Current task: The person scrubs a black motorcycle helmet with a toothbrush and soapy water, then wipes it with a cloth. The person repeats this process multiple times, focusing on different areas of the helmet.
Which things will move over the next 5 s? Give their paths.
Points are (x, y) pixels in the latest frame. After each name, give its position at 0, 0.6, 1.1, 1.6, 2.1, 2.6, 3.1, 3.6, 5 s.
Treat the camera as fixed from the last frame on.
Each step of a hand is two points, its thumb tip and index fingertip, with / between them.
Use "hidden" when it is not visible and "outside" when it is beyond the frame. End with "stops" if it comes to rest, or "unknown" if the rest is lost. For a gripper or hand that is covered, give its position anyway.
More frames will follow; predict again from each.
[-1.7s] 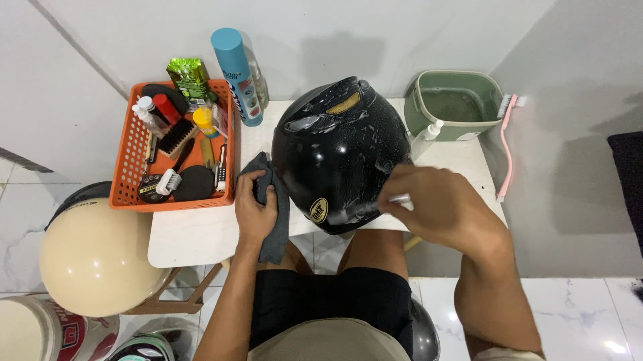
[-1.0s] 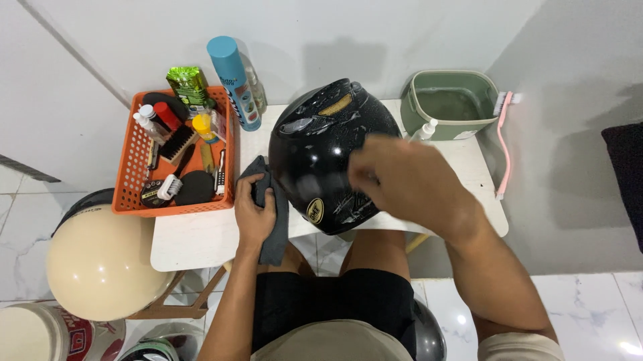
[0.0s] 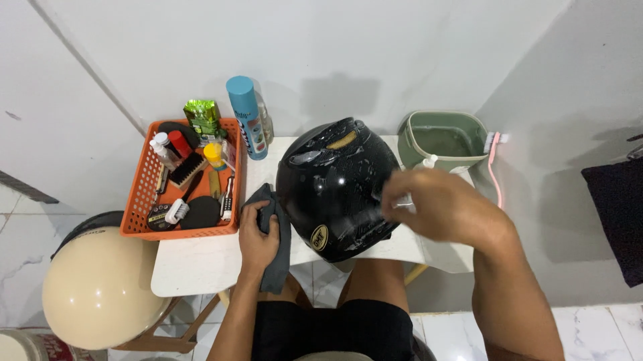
clear toothbrush: (380, 209) (360, 183) (354, 160) (369, 179) (383, 175) (407, 241) (404, 244) (406, 243) (410, 216)
right hand: (394, 205)/(387, 208) (379, 190)/(375, 192) (370, 177)/(367, 178) (392, 191)/(381, 191) (400, 193)/(394, 191) (407, 251)/(407, 252) (405, 257)/(406, 259) (405, 256)/(406, 255) (411, 228)/(410, 236)

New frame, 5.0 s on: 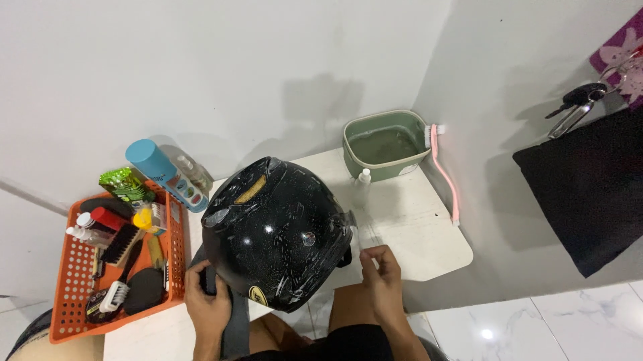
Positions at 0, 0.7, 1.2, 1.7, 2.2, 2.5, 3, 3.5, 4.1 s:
clear toothbrush: (360, 243) (349, 235) (349, 229) (342, 218) (339, 206) (336, 199) (324, 187) (300, 191) (290, 195)
right hand: (363, 255)/(364, 263) (357, 247)/(359, 255) (357, 243)/(357, 247) (351, 231)/(350, 234) (348, 222)/(348, 224) (344, 217)/(340, 219) (330, 204)/(325, 205) (307, 201)/(307, 207) (303, 193)/(301, 200)

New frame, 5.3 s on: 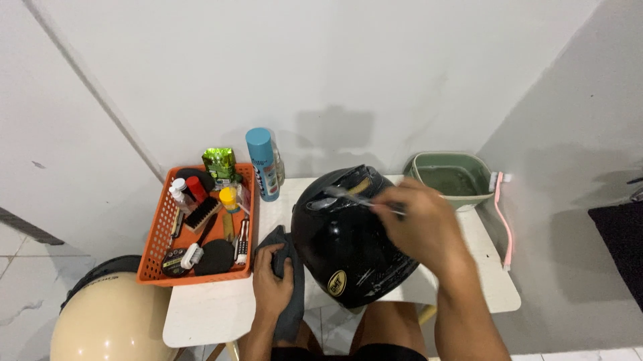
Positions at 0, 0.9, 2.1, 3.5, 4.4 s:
clear toothbrush: (364, 202) (372, 201) (413, 195) (439, 256) (461, 261)
right hand: (375, 206)/(375, 205) (386, 208)/(383, 208) (418, 213)/(413, 212) (439, 267)/(440, 272) (455, 270)/(453, 272)

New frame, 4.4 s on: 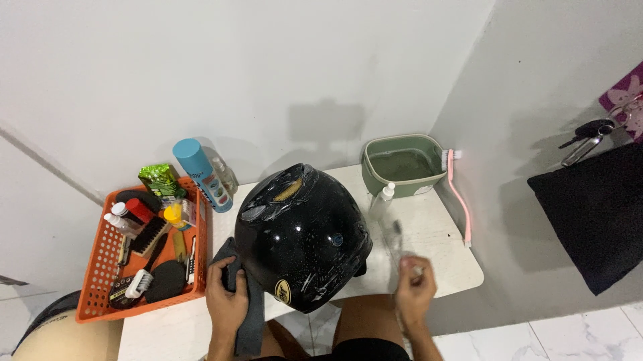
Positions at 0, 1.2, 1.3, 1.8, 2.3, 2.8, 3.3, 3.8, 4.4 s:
black motorcycle helmet: (302, 238) (302, 238) (302, 238) (302, 238) (318, 229) (314, 232) (315, 233) (314, 235) (313, 237)
clear toothbrush: (402, 252) (413, 203) stops
dark gray cloth: (249, 297) (228, 308) (258, 304) (319, 230) (349, 222) (320, 218) (291, 242) (318, 254) (367, 271)
left hand: (238, 271)/(235, 259) (215, 304)/(205, 294) (244, 305)/(235, 290) (292, 161)/(276, 130) (279, 173)/(286, 160) (261, 167)/(270, 155) (200, 184)/(263, 163) (254, 191)/(264, 171) (255, 189)/(264, 173)
right hand: (404, 259)/(403, 261) (376, 274)/(389, 259) (337, 310)/(352, 267) (319, 216)/(338, 166) (339, 176)/(334, 162) (303, 200)/(296, 175) (271, 286)/(259, 261) (343, 284)/(327, 261) (363, 288)/(363, 263)

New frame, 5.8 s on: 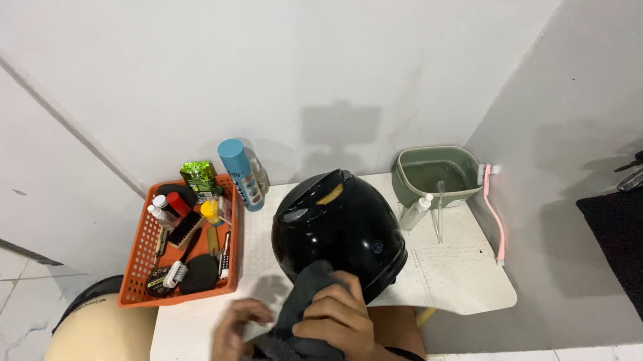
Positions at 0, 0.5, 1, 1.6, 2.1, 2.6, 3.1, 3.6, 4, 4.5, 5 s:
black motorcycle helmet: (339, 237) (338, 238) (332, 243) (349, 246) (345, 251) (341, 247) (342, 248) (347, 242) (347, 242) (343, 238) (332, 241)
dark gray cloth: (299, 313) (305, 207) (376, 248) (366, 226) (369, 192) (345, 274) (319, 228) (270, 328) (274, 297) (273, 293) (278, 313)
left hand: (235, 334)/(259, 306) (311, 241)/(298, 209) (400, 284)/(403, 262) (327, 208)/(331, 176) (305, 202)/(315, 176) (298, 198)/(310, 178) (261, 212)/(299, 174) (243, 329)/(252, 270) (267, 300)/(273, 281) (276, 295)/(269, 270) (295, 292)/(254, 258)
right hand: (304, 339)/(287, 331) (390, 210)/(394, 179) (420, 228)/(431, 201) (363, 261)/(384, 220) (381, 195)/(381, 178) (346, 315)/(345, 273) (324, 266)/(306, 217) (293, 327)/(273, 297) (339, 360)/(347, 353) (339, 291)/(355, 261) (394, 237)/(371, 221)

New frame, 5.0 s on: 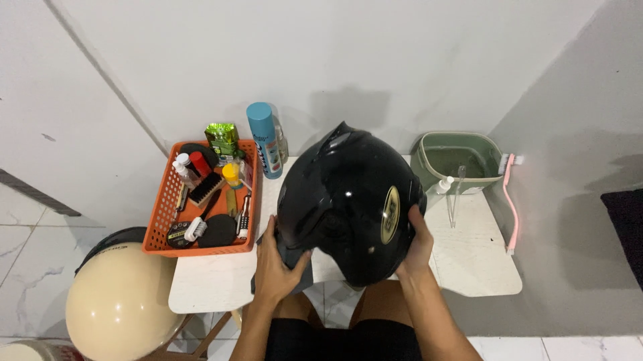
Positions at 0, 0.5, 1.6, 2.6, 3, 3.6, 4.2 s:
black motorcycle helmet: (351, 205) (343, 177) (342, 196) (346, 204) (344, 201) (339, 218) (332, 220)
dark gray cloth: (291, 269) (295, 262) (295, 267) (294, 271) (296, 265) (281, 278) (274, 284)
left hand: (309, 251)/(271, 215) (315, 219)/(279, 193) (290, 228)/(277, 205) (301, 225)/(283, 201) (297, 230)/(288, 208) (282, 238)/(288, 222) (284, 224)/(285, 226)
right hand: (412, 205)/(390, 189) (409, 160)/(379, 157) (397, 228)/(395, 209) (404, 231)/(399, 222) (438, 208)/(441, 206) (444, 213)/(470, 193) (383, 245)/(370, 219)

